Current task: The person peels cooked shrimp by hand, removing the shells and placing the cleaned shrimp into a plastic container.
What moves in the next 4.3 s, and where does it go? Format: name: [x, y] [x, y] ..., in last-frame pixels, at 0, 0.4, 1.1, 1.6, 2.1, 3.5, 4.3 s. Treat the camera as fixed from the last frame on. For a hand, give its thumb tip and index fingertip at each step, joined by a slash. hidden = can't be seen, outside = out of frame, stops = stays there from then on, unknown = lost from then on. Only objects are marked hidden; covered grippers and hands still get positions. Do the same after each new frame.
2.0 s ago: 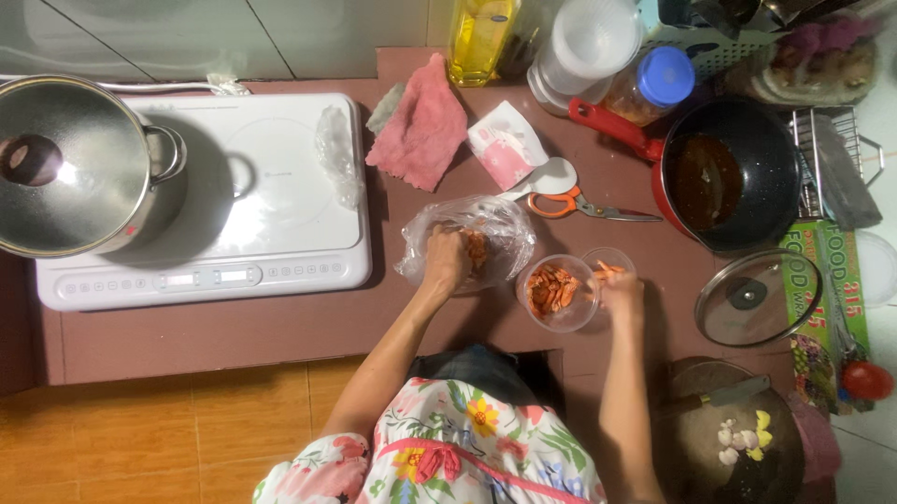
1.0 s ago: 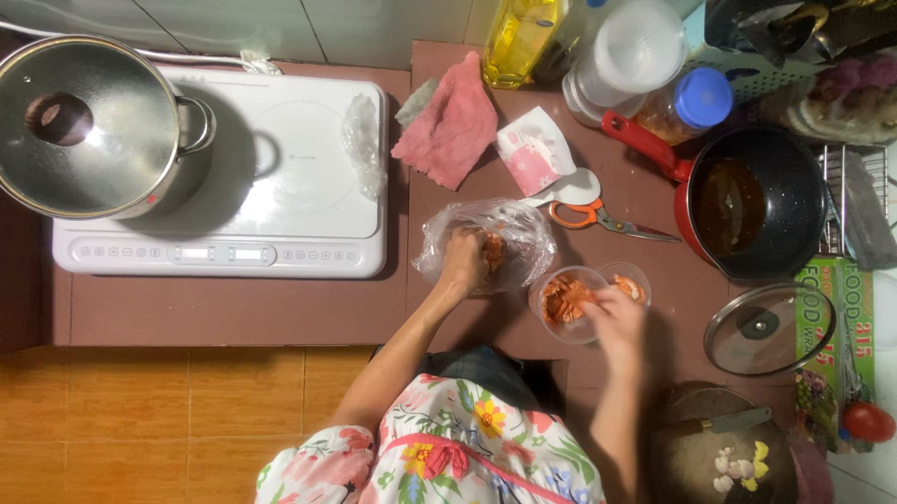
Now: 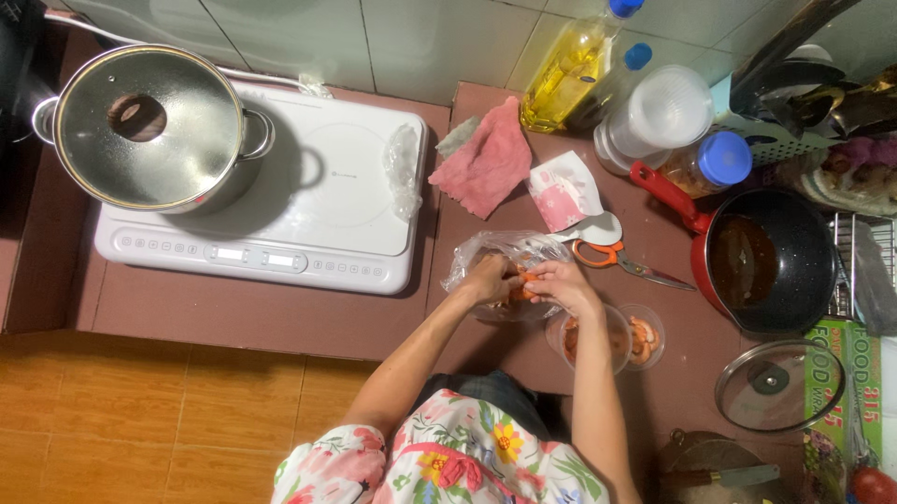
left hand: [520, 280]/[519, 278] [518, 281]/[511, 279] [523, 291]/[520, 280] [516, 287]/[518, 282] [518, 292]/[511, 281] [491, 289]/[481, 278] [515, 288]/[514, 282]

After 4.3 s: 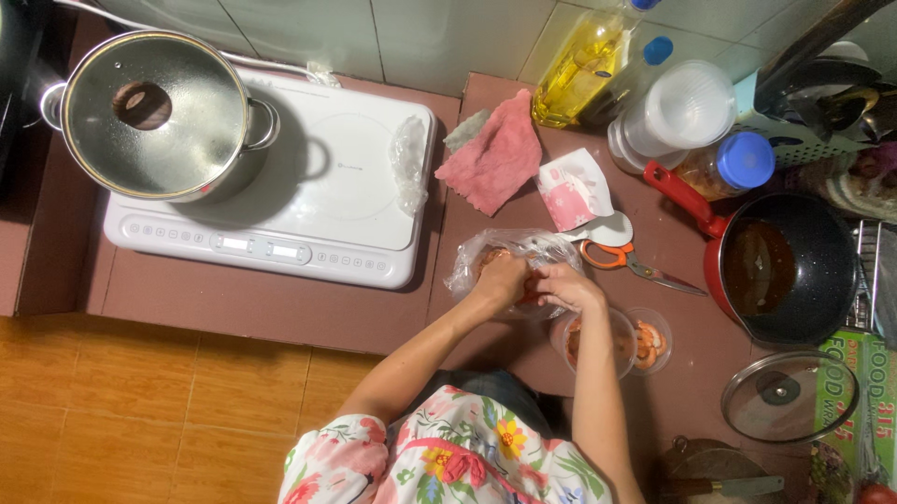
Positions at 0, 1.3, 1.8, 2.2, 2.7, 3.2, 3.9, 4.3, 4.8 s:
right hand: [531, 287]/[524, 284] [534, 286]/[527, 282] [536, 289]/[531, 283] [531, 293]/[530, 276] [537, 283]/[532, 267] [535, 286]/[528, 273] [548, 280]/[547, 268] [548, 280]/[535, 267] [541, 276]/[532, 264]

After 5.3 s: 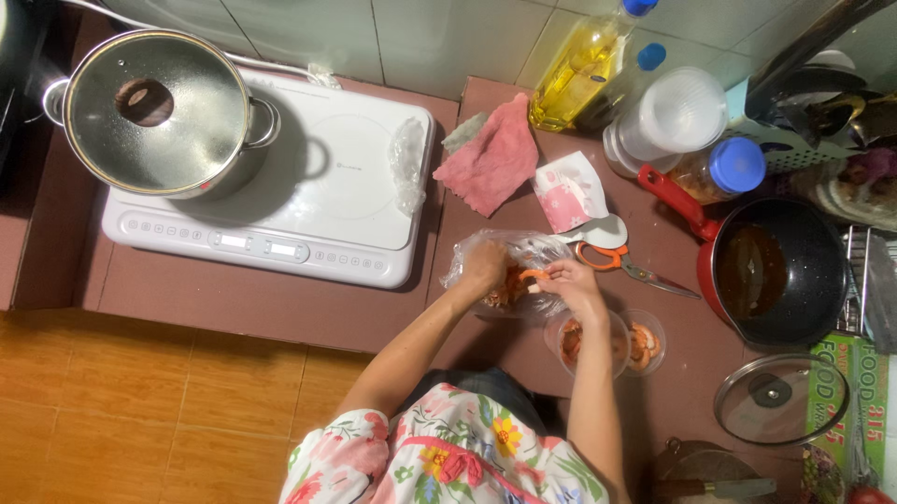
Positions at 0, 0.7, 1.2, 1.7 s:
left hand: [507, 262]/[500, 261] [525, 280]/[522, 269] [530, 293]/[523, 287] [518, 286]/[513, 278]

